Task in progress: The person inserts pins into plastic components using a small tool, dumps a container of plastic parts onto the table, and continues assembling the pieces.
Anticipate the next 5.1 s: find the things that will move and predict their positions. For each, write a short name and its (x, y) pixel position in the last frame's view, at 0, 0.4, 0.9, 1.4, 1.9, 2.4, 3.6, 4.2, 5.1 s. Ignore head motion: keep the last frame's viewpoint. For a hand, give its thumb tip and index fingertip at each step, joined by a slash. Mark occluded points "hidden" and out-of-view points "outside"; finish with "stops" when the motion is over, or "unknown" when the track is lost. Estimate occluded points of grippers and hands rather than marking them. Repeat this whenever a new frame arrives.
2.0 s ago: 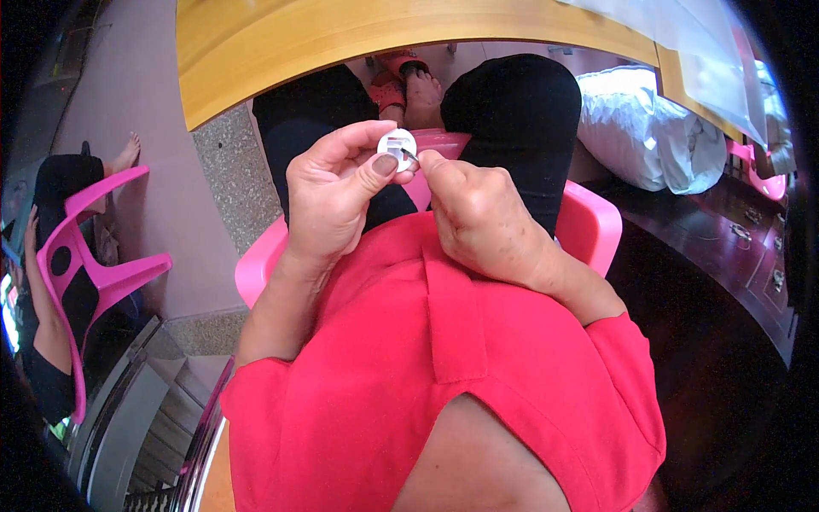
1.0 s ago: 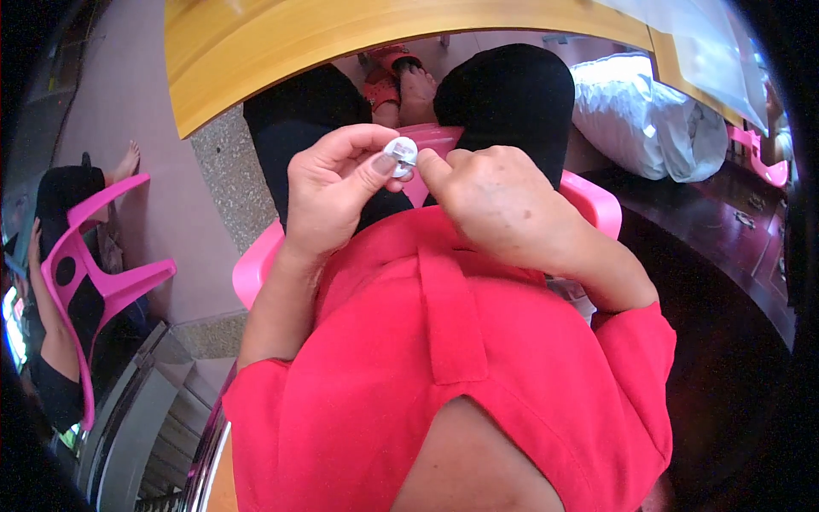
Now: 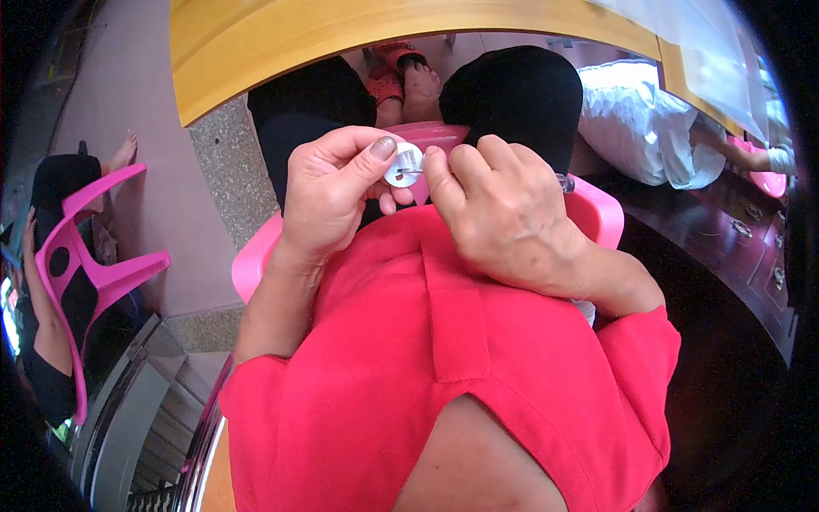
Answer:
small round white plastic part: (403, 164) (405, 180) (414, 188) (407, 180) (395, 165) (398, 165) hidden hidden hidden
small metal tool with clear handle: (418, 172) (415, 185) (422, 193) (414, 185) (422, 158) (411, 173) (490, 143) (499, 155) hidden
left hand: (384, 142)/(406, 145) (397, 159)/(408, 164) (411, 168)/(418, 173) (402, 157)/(408, 165) (377, 140)/(389, 143) (384, 144)/(394, 145) unknown
right hand: (449, 195)/(455, 172) (460, 207)/(449, 175) (462, 213)/(459, 188) (444, 208)/(462, 206) (455, 190)/(461, 163) (441, 200)/(455, 188) (471, 159)/(473, 149) (454, 166)/(451, 156) (772, 173)/(771, 163)

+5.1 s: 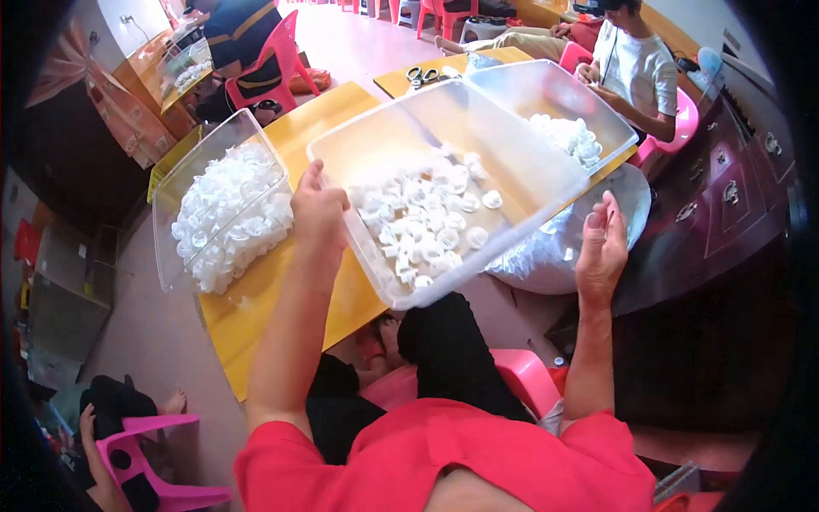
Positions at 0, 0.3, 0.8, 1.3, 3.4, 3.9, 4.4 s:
large clear plastic bin: (442, 186) (439, 267) (349, 283) (316, 240) (371, 175) (472, 171) (452, 163)
heap of white plastic parts: (416, 220) (453, 260) (401, 255) (332, 234) (288, 251) (309, 237) (312, 240)
left hand: (341, 201)/(319, 165) (351, 288)/(330, 241) (345, 321)/(330, 281) (328, 257)/(287, 239) (340, 264)/(285, 245) (331, 269)/(289, 248) (331, 274)/(292, 255)
right hand: (593, 218)/(599, 200) (651, 154)/(646, 85) (355, 19)/(397, 31) (190, 92)/(205, 81) (268, 5)/outside (587, 52)/(602, 75) (557, 145)/(559, 158)

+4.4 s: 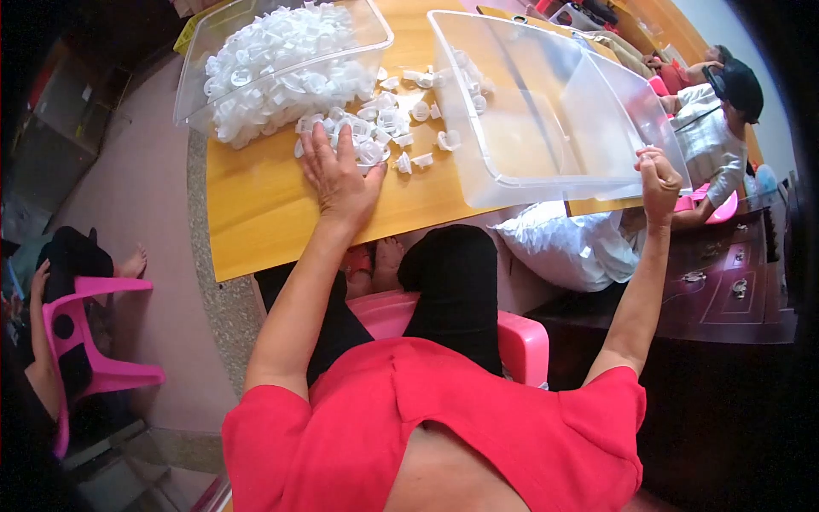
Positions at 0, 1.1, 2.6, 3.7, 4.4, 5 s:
small metal tool with clear handle: hidden (439, 319) (374, 303) (382, 291) (378, 294) (375, 303)
large clear plastic bin: (537, 118) (495, 190) stops
small round white plastic part: hidden (347, 191) (356, 294) (361, 291) (366, 296) (364, 303)
left hand: (381, 166)/(348, 129) (340, 198)/(340, 193) (346, 307)/(350, 274) (345, 294)/(356, 272) (353, 297)/(363, 277) (357, 307)/(364, 291)
right hand: (648, 159)/(643, 170) (431, 312)/(419, 300) (393, 320)/(378, 293) (393, 312)/(386, 290) (402, 318)/(390, 286) (405, 324)/(394, 307)

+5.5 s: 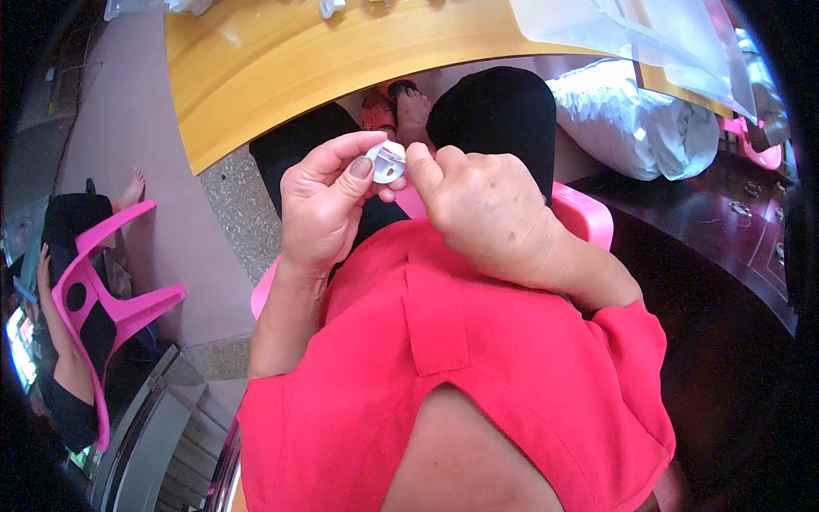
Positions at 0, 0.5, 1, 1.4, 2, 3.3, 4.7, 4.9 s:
small metal tool with clear handle: (402, 160) (406, 160) (401, 154) (406, 151) (402, 162) (422, 160) (469, 172) (469, 158)
small round white plastic part: (385, 161) (389, 158) (381, 149) (382, 148) (384, 154) (394, 161) (396, 176) (391, 165)
left hand: (368, 161)/(383, 137) (381, 165)/(387, 131) (376, 161)/(378, 125) (377, 160)/(376, 122) (376, 161)/(379, 127) (380, 160)/(393, 134) (389, 166)/(403, 153) (376, 156)/(394, 139)
right hand: (442, 186)/(432, 158) (432, 182)/(440, 168) (419, 180)/(415, 172) (420, 177)/(414, 170) (427, 189)/(417, 174) (461, 189)/(447, 160) (440, 200)/(449, 182) (446, 177)/(430, 145)

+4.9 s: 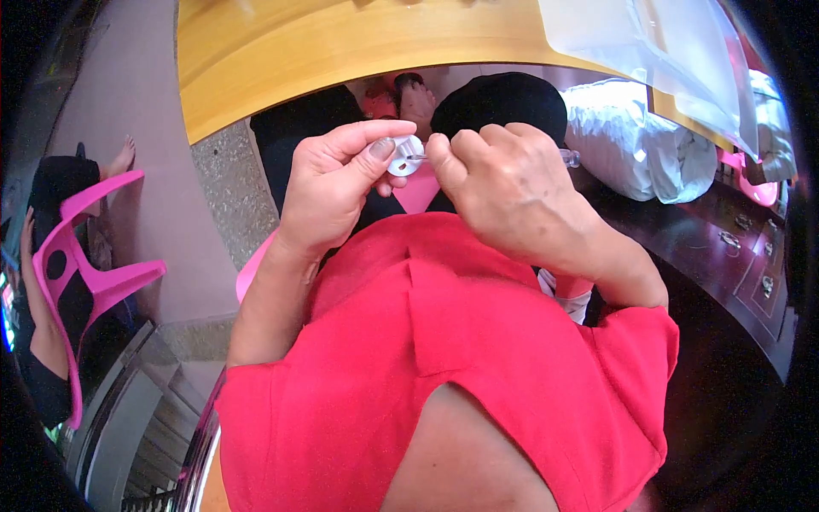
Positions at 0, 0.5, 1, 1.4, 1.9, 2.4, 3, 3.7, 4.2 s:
small metal tool with clear handle: (486, 159) (485, 161) (482, 166) (482, 175) (486, 176) (429, 141) (454, 139) (478, 130) (439, 146)
small round white plastic part: outside outside outside outside outside outside (379, 9) (454, 131) (412, 155)
right hand: (461, 176)/(448, 141) (449, 184)/(456, 165) (444, 186)/(452, 159) (441, 189)/(451, 175) (455, 187)/(450, 156) (461, 170)/(446, 137) (465, 145)/(446, 127) (464, 143)/(439, 126) (450, 151)/(433, 117)

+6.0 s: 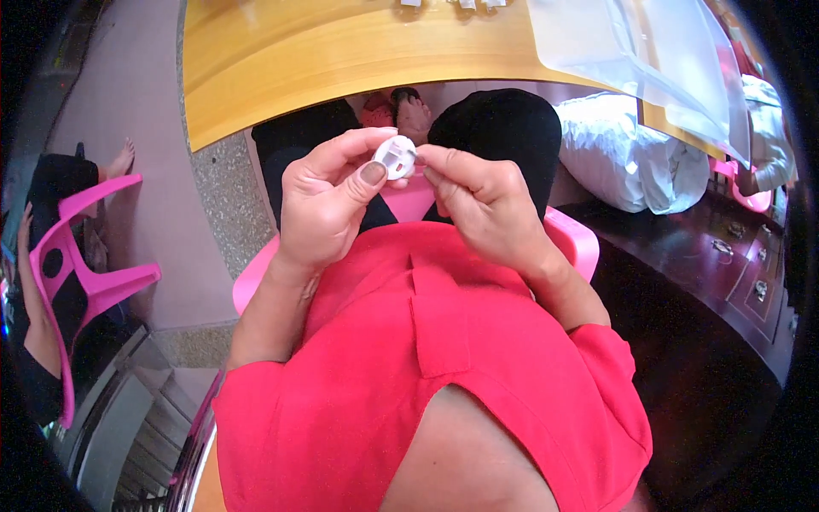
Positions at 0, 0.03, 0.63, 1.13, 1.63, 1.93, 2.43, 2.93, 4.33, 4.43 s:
small metal tool with clear handle: (421, 164) (422, 156) (416, 150) (416, 160) (482, 185) (484, 187) (488, 184) (423, 156) (417, 162) (418, 163)
left hand: (382, 170)/(392, 133) (381, 168)/(392, 132) (379, 161)/(389, 127) (396, 177)/(401, 145) (395, 170)/(406, 142) (394, 168)/(405, 139) (396, 177)/(404, 146) (396, 170)/(399, 126) unknown
right hand: (437, 180)/(416, 156) (437, 179)/(415, 153) (447, 190)/(431, 146) (439, 192)/(439, 162) (458, 193)/(447, 147) (456, 194)/(445, 145) (449, 186)/(446, 147) (455, 191)/(439, 164) (433, 195)/(427, 165) (434, 195)/(428, 166)

